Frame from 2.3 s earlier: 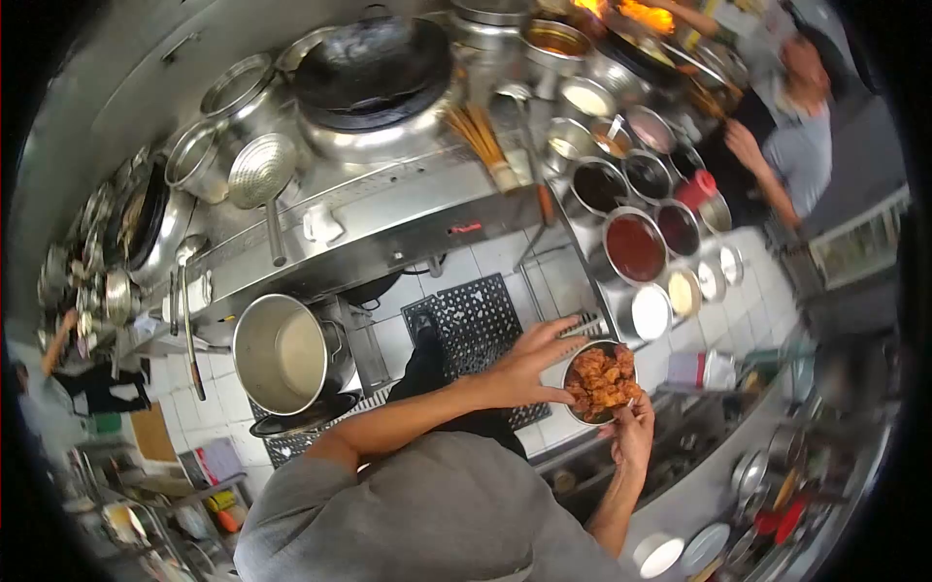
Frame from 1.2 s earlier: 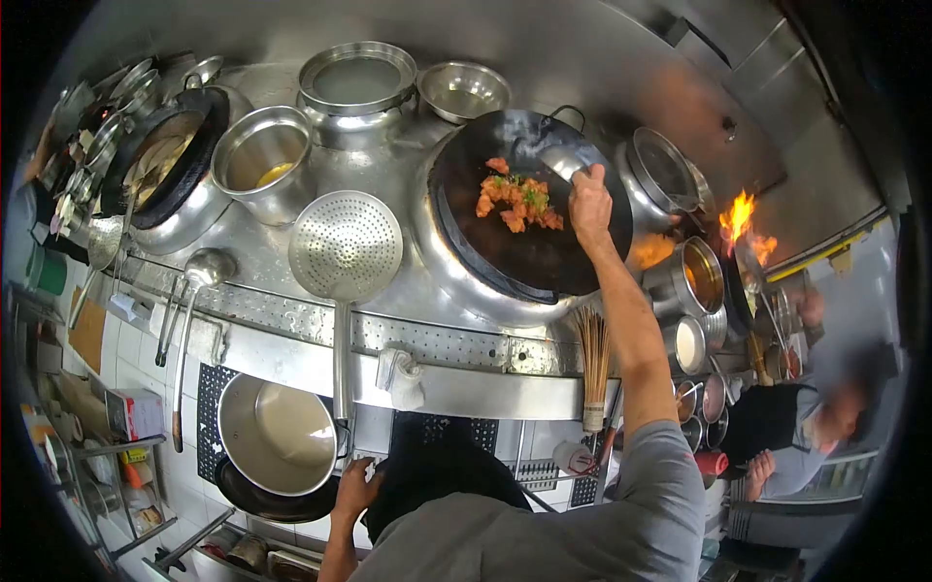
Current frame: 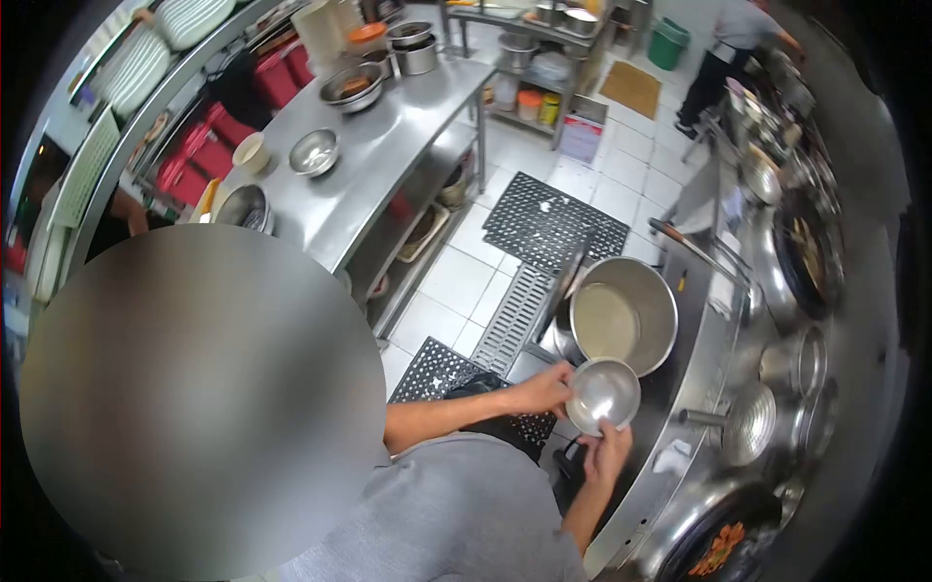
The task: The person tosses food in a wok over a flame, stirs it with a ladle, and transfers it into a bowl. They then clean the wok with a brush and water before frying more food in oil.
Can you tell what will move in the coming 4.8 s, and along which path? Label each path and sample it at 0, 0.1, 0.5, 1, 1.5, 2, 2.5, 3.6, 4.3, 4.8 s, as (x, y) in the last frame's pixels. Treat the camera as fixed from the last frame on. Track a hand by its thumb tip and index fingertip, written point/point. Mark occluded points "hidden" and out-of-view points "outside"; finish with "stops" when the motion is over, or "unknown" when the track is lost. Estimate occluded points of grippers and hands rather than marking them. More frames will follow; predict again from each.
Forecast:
small steel bowl: (603, 396) (551, 352) (348, 212) hidden hidden hidden hidden hidden hidden hidden
white cloth: (673, 457) (673, 457) (673, 457) (673, 457) (680, 453) (673, 466) (694, 510) (704, 540) (698, 548) (701, 548)
left hand: (574, 393)/(576, 386) (519, 349)/(521, 343) (358, 237)/(361, 234) (546, 284)/(546, 292) (676, 469)/(702, 435) (690, 480)/(681, 467) (714, 515)/(700, 520) (707, 551)/(705, 552) (702, 560)/(701, 557) (709, 560)/(704, 558)
right hand: (607, 420)/(611, 413) (564, 377)/(564, 373) (547, 398)/(545, 405) (530, 494)/(521, 497) (565, 525)/(559, 523) (556, 526)/(551, 519) outside outside outside outside

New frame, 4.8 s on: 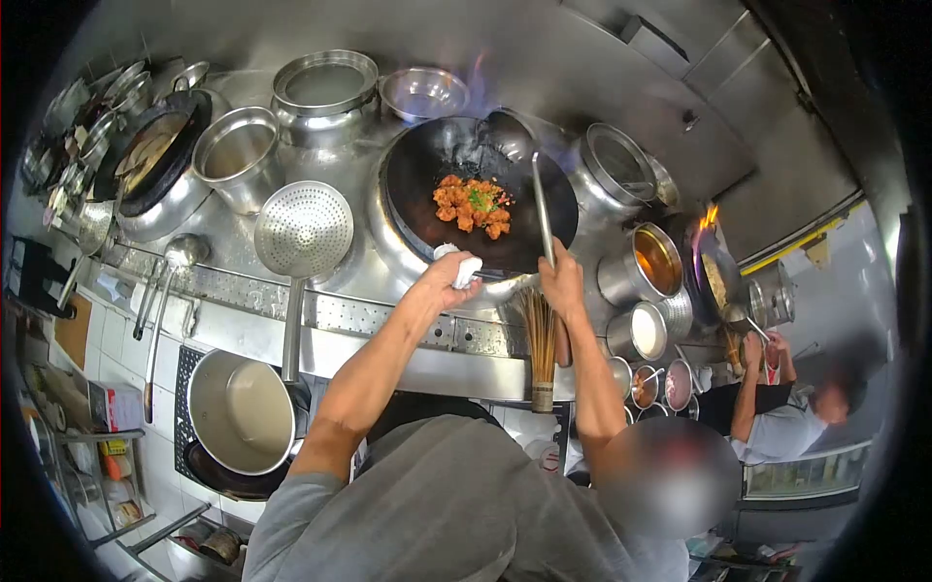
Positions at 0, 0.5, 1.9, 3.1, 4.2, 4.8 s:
black two-handled wok: (481, 195) (481, 194) (477, 221) (478, 203) (475, 205) (470, 220)
fried chicken pieces: (472, 205) (473, 197) (491, 167) (471, 197) (474, 185) (492, 157)
white cloth: (460, 266) (463, 263) (457, 300) (468, 267) (465, 269) (452, 320)
steel ladle with wooden handle: (543, 218) (530, 279) (547, 254) (534, 265) (547, 268) (546, 244)
left hand: (476, 250)/(474, 258) (475, 255)/(478, 262) (473, 288)/(475, 296) (475, 267)/(480, 278) (467, 267)/(470, 277) (462, 297)/(459, 303)
right hand: (546, 258)/(556, 234) (568, 339)/(569, 310) (565, 313)/(571, 285) (555, 318)/(558, 293) (567, 330)/(571, 303) (551, 299)/(559, 274)

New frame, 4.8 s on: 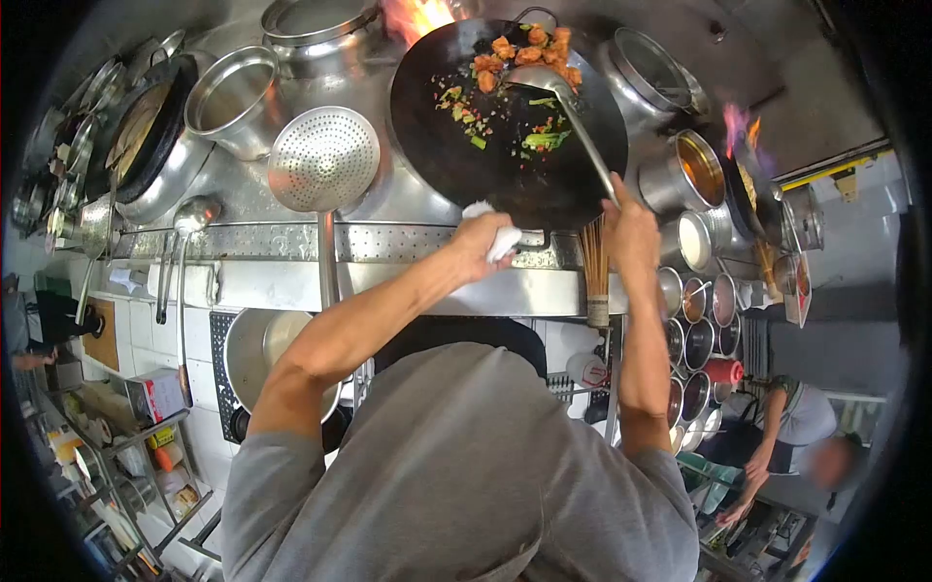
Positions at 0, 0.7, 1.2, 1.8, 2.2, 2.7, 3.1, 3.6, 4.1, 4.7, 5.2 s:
black two-handled wok: (508, 125) (514, 119) (518, 103) (525, 106) (546, 137) (546, 140) (569, 192) (662, 381) (610, 514) (554, 526) (557, 499)
fried chicken pieces: (524, 58) (520, 64) (510, 96) (520, 70) (523, 117) (536, 152) (608, 199) (748, 443) outside outside outside
white cloth: (495, 234) (497, 224) (506, 177) (505, 210) (493, 225) (486, 241) (469, 297) (453, 398) (500, 353) (478, 361) (469, 333)
steel ladle with wooden handle: (590, 148) (589, 157) (587, 166) (629, 181) (583, 199) (584, 244) (624, 306) (635, 556) outside outside outside
left hand: (514, 208)/(511, 215) (513, 196)/(515, 205) (516, 164)/(522, 178) (517, 198)/(518, 203) (509, 222)/(506, 225) (506, 241)/(502, 241) (482, 291)/(477, 293) (471, 408)/(464, 409) (495, 380)/(491, 377) (463, 387)/(466, 383) (458, 360)/(458, 358)
right hand: (611, 206)/(617, 179) (613, 209)/(616, 183) (620, 217)/(619, 190) (620, 193)/(619, 203) (599, 199)/(582, 199) (608, 273)/(586, 263) (615, 362)/(609, 370) outside/(582, 569) unknown

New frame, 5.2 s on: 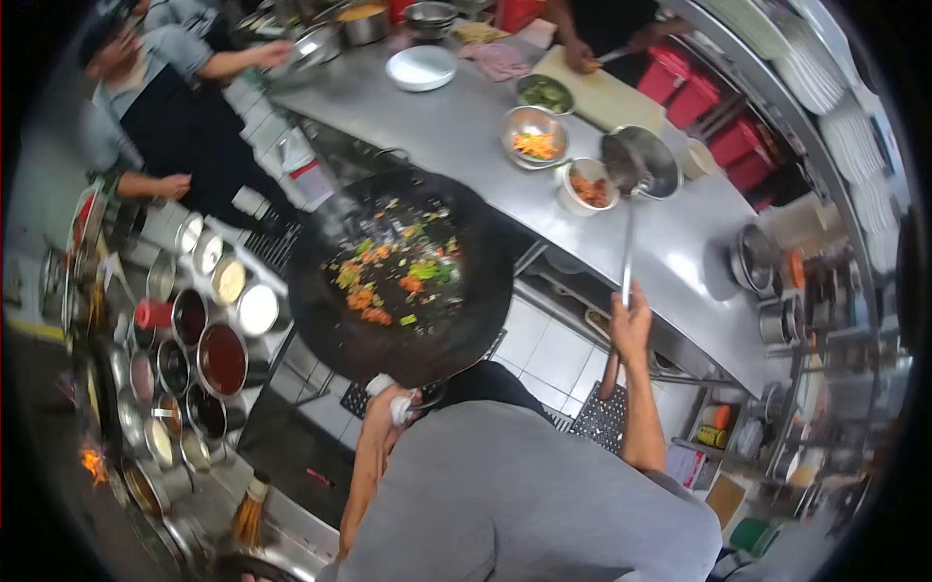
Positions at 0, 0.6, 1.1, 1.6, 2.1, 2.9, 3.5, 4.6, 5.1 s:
black two-handled wok: (400, 278) (390, 306) (387, 318) (396, 302) (411, 287) (400, 281) (376, 276) (389, 274) (398, 267)
steel ladle with wooden handle: (628, 262) (462, 348) (420, 373) (435, 361) (571, 279) (540, 286) (480, 334) (501, 343) (505, 340)
right hand: (621, 296)/(634, 277) (482, 394)/(479, 377) (449, 407)/(447, 405) (470, 384)/(467, 383) (595, 335)/(577, 320) (552, 353)/(560, 326) (528, 363)/(514, 340) (550, 383)/(543, 360) (550, 388)/(547, 363)

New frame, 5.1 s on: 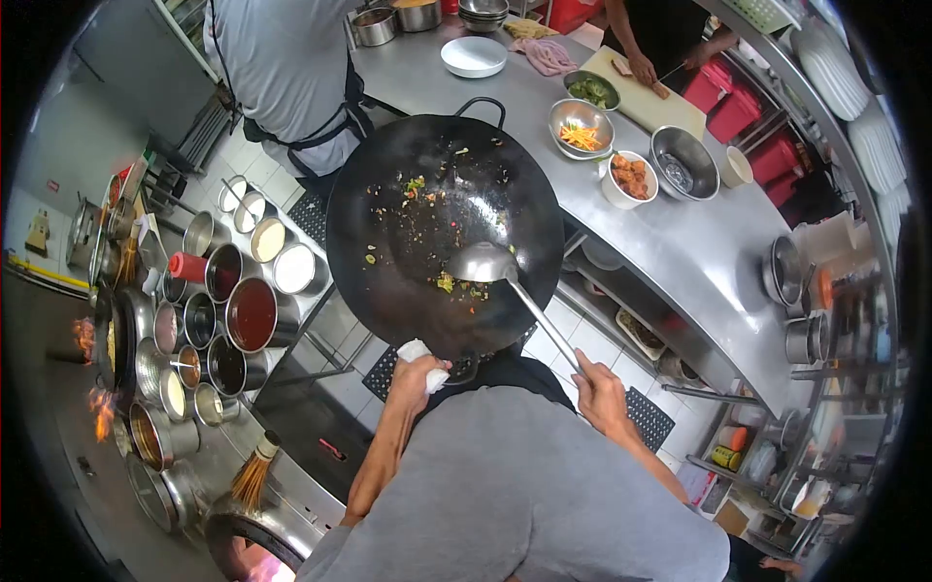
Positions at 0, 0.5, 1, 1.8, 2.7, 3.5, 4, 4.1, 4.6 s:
black two-handled wok: (444, 239) (451, 234) (492, 207) (600, 145) (607, 88) (611, 71) (603, 75) (610, 77) (592, 66)
white cloth: (427, 367) (423, 359) (447, 335) (532, 237) (546, 162) (557, 152) (550, 153) (553, 153) (548, 146)
steel ladle with wooden handle: (542, 320) (563, 338) (570, 322) (680, 235) (702, 221) (701, 210) (713, 222) (698, 208) (723, 235)
left hand: (439, 362)/(438, 358) (435, 357)/(437, 355) (460, 333)/(461, 335) (548, 239)/(544, 239) (560, 158)/(558, 156) (569, 147)/(566, 144) (562, 149)/(560, 144) (566, 150)/(564, 147) (560, 141)/(556, 138)
right hand: (581, 374)/(580, 348) (601, 379)/(596, 356) (596, 386)/(601, 357) (691, 294)/(698, 269) (716, 255)/(714, 233) (711, 241)/(709, 220) (726, 256)/(723, 232) (709, 242)/(704, 216) (735, 269)/(731, 242)

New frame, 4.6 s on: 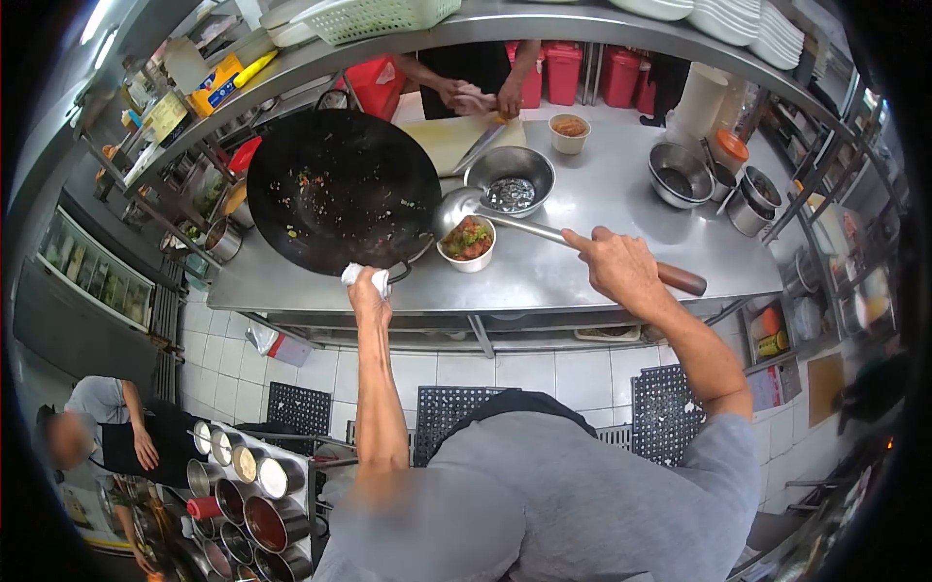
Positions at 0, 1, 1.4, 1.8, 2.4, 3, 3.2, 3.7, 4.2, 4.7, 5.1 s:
black two-handled wok: (344, 192) (256, 499) outside outside outside outside outside outside outside outside hidden
white cloth: (368, 279) (373, 576) outside outside outside outside outside outside outside outside outside
steel ladle with wooden handle: (558, 237) (348, 379) (316, 543) outside outside outside outside hidden hidden hidden hidden
left hand: (375, 268)/(371, 267) (379, 558)/(382, 556) outside outside outside outside outside outside outside outside outside
right hand: (595, 257)/(572, 235) (425, 407)/(428, 391) (382, 540)/(372, 531) outside outside outside outside unknown

